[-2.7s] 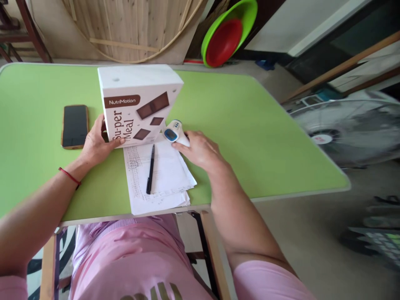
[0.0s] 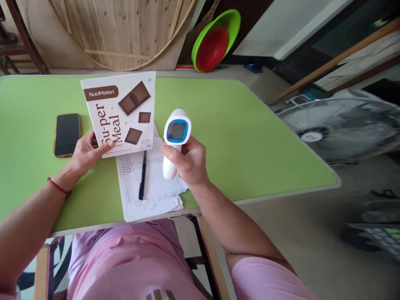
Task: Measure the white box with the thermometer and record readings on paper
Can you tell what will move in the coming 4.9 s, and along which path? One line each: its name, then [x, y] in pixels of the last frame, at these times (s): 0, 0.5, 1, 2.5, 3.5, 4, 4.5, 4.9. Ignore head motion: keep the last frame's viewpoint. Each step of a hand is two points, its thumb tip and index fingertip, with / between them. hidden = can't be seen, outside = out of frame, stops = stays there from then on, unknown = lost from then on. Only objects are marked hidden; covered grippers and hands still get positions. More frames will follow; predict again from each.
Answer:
white Super Meal box: [122, 113] [127, 111] [130, 109] [133, 109] [134, 108] [127, 106] stops
black pen: [143, 176] [143, 176] [142, 176] [159, 172] [160, 176] [167, 172] stops
left hand: [117, 143]/[109, 137] [118, 144]/[107, 127] [123, 152]/[111, 128] [124, 155]/[113, 129] [123, 155]/[113, 129] [120, 152]/[110, 127] [137, 192]/[129, 197] [151, 212]/[142, 225]
right hand: [160, 146]/[168, 148] [167, 152]/[174, 150] [154, 159]/[144, 158] [140, 173]/[146, 177] stops

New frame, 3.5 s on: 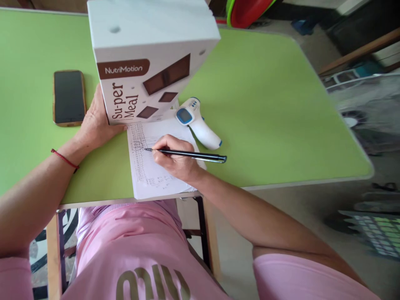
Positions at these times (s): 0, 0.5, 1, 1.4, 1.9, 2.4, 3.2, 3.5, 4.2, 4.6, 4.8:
white Super Meal box: [150, 65] [140, 62] [146, 53] stops
black pen: [186, 154] [184, 151] [181, 150] [185, 150] [185, 150] [190, 149] [189, 148] [188, 149] [179, 149] [167, 145] [164, 146]
left hand: [130, 129]/[119, 96] [127, 125]/[115, 94] [151, 172]/[142, 176] [163, 192]/[153, 205] [152, 181]/[146, 187] [151, 181]/[146, 187] [151, 181]/[146, 187] [152, 181]/[147, 187] [152, 182]/[147, 188] [155, 201]/[156, 182] [153, 196]/[156, 183]
right hand: [151, 151]/[157, 156] [150, 150]/[155, 154] [150, 148]/[154, 152] [152, 149]/[155, 153] [154, 148]/[157, 152] [157, 145]/[159, 150] [156, 146]/[158, 151] [155, 146]/[158, 151] [166, 132]/[157, 134] [160, 137]/[153, 125] [153, 142]/[148, 132]

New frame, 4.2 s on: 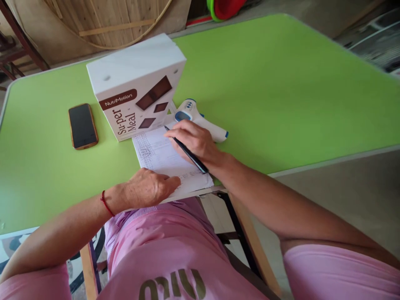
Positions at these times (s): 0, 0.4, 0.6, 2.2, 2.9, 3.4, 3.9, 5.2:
white Super Meal box: [136, 88] [136, 88] [136, 88] [130, 106] [128, 114] [128, 114] [128, 114] [133, 82]
white and blue infrared thermometer: [200, 120] [200, 120] [200, 120] [180, 155] [159, 159] [159, 159] [158, 160] [195, 126]
black pen: [186, 150] [174, 148] [172, 150] hidden hidden hidden hidden [172, 153]
left hand: [168, 185]/[164, 191] [174, 203]/[172, 185] [172, 199]/[172, 185] [125, 137]/[118, 135] [126, 143]/[117, 139] [126, 144]/[117, 139] [128, 143]/[118, 138] [134, 126]/[115, 105]
right hand: [171, 136]/[163, 139] [166, 141]/[158, 133] [161, 148]/[155, 139] [181, 177]/[163, 167] [153, 174]/[151, 178] [151, 174]/[152, 180] [150, 176]/[149, 174] [193, 140]/[196, 128]

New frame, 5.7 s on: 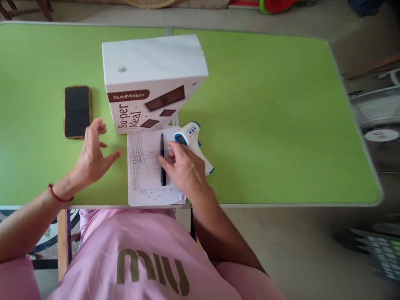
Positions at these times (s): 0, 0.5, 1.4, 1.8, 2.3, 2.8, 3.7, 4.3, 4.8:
black pen: [162, 160] [184, 179] [181, 185] [180, 186] [182, 186] stops
left hand: [120, 158]/[110, 126] [143, 196]/[145, 181] stops
right hand: [162, 154]/[164, 145] [169, 172]/[170, 160] [150, 168]/[150, 173] [149, 168]/[149, 174] [151, 168]/[151, 173] stops

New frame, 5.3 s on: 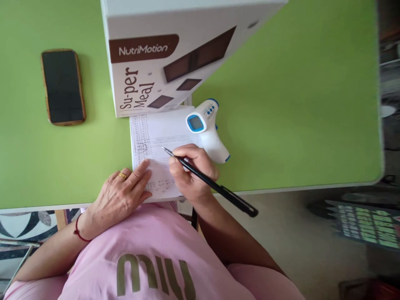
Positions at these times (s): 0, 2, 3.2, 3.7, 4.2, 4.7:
white Super Meal box: [175, 50] [152, 90] [152, 85] [147, 86] [149, 51] [155, 34]
white and blue infrared thermometer: [208, 128] [171, 170] [176, 167] [194, 160] [238, 132] [203, 113]
black pen: [211, 182] hidden hidden [178, 151] stops
left hand: [149, 188]/[148, 174] [132, 129]/[111, 114] [135, 129]/[117, 115] [133, 130]/[118, 113] [138, 124]/[117, 93] [136, 107]/[118, 76]
right hand: [173, 156]/[170, 157] [151, 186]/[144, 174] [153, 184]/[148, 183] [166, 177]/[165, 166] [207, 147]/[201, 142] [192, 127]/[204, 111]

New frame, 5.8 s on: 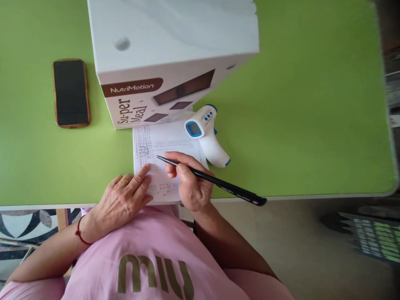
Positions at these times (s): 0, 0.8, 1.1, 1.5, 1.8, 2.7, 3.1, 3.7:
black pen: [211, 179] [188, 182] [189, 183] [188, 182] [190, 183] [197, 183] [195, 183] [193, 182]
right hand: [175, 165]/[163, 158] [157, 165]/[158, 169] [159, 165]/[159, 169] [160, 164]/[160, 168] [160, 165]/[160, 170] stops

